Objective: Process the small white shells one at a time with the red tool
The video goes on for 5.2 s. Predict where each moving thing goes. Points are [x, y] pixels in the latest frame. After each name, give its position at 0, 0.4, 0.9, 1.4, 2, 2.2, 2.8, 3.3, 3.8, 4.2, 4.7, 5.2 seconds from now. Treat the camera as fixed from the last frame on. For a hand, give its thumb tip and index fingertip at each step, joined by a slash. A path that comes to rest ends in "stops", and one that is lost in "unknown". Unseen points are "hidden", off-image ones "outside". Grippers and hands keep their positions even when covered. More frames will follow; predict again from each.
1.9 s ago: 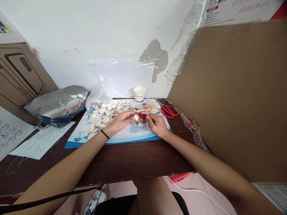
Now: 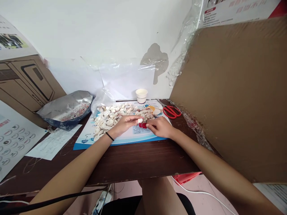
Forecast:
red tool: [143, 125] [144, 123] [144, 119] [146, 117] [145, 121] [145, 118] [145, 122] [145, 116] [146, 116] [144, 117] [140, 122] [143, 120]
left hand: [141, 122]/[144, 118] [142, 123]/[145, 119] [142, 119]/[144, 115] [139, 116]/[141, 112] [143, 120]/[145, 119] [142, 118]/[143, 118] [143, 120]/[145, 119] [143, 118]/[143, 116] [141, 118]/[142, 113] [141, 118]/[140, 114] [140, 117]/[142, 114] [141, 119]/[142, 115]
right hand: [147, 125]/[150, 130] [146, 122]/[147, 127] [146, 119]/[148, 125] [149, 115]/[150, 123] [149, 121]/[150, 125] [147, 119]/[148, 122] [148, 121]/[151, 126] [148, 118]/[150, 120] [149, 118]/[150, 121] [145, 119]/[149, 122] [144, 125]/[145, 124] [147, 120]/[148, 123]

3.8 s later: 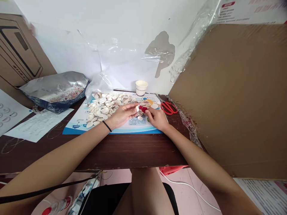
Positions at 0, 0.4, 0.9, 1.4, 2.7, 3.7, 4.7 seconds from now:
red tool: [143, 109] [141, 110] [136, 114] [140, 112] [143, 107] [139, 110] [144, 106]
left hand: [139, 110]/[139, 105] [139, 109]/[138, 106] [137, 108]/[140, 106] [138, 111]/[140, 107] [137, 111]/[137, 107] [135, 107]/[134, 100] [137, 109]/[132, 95]
right hand: [146, 111]/[146, 114] [142, 112]/[145, 115] [140, 117]/[141, 117] [144, 112]/[144, 116] [145, 110]/[145, 113] [142, 112]/[143, 115] [147, 108]/[145, 111]

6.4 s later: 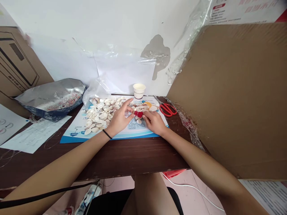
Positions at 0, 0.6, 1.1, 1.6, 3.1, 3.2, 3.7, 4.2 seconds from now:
red tool: [139, 114] [139, 114] [140, 116] [144, 110] [138, 113] [138, 113] [142, 108] [141, 110]
left hand: [135, 115]/[133, 100] [134, 115]/[138, 103] [134, 115]/[136, 104] [137, 115]/[136, 108] [135, 113]/[134, 109] [135, 113]/[134, 110] [135, 113]/[132, 112] [134, 112]/[134, 108]
right hand: [143, 116]/[142, 119] [143, 115]/[142, 118] [144, 115]/[143, 118] [148, 112]/[146, 114] [143, 116]/[143, 117] [142, 117]/[142, 118] [145, 113]/[144, 114] [144, 114]/[143, 114]

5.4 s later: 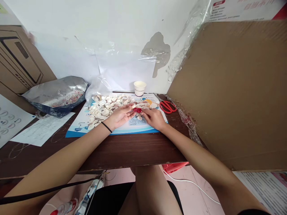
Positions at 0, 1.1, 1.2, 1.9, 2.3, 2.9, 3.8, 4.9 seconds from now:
right hand: [141, 113]/[141, 113] [143, 111]/[141, 109] [144, 110]/[142, 108] [144, 110]/[141, 108] [145, 109]/[142, 107] [144, 109]/[141, 108] [143, 112]/[139, 110] [146, 109]/[141, 106]

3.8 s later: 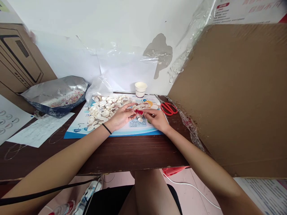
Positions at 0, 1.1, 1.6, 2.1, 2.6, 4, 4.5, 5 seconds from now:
red tool: [139, 112] [140, 108] [142, 108] [142, 107] [148, 103] [145, 105] [139, 108] [139, 109]
small white shell: [135, 112] [136, 110] [135, 110] [136, 110] [133, 106] [131, 107] [132, 105] [133, 108]
left hand: [135, 111]/[136, 104] [135, 111]/[135, 104] [137, 114]/[138, 108] [137, 112]/[137, 106] [133, 107]/[131, 103] [131, 106]/[130, 108] [131, 106]/[127, 109] [133, 106]/[130, 111]
right hand: [144, 114]/[139, 112] [146, 110]/[141, 107] [147, 110]/[142, 107] [148, 109]/[143, 106] [152, 105]/[149, 103] [150, 108]/[146, 105] [146, 110]/[141, 108] [147, 110]/[142, 108]

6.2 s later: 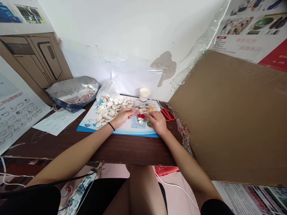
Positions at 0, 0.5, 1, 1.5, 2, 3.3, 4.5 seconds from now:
red tool: [142, 116] [143, 116] [144, 115] [142, 117] [143, 116] [142, 111] [145, 109]

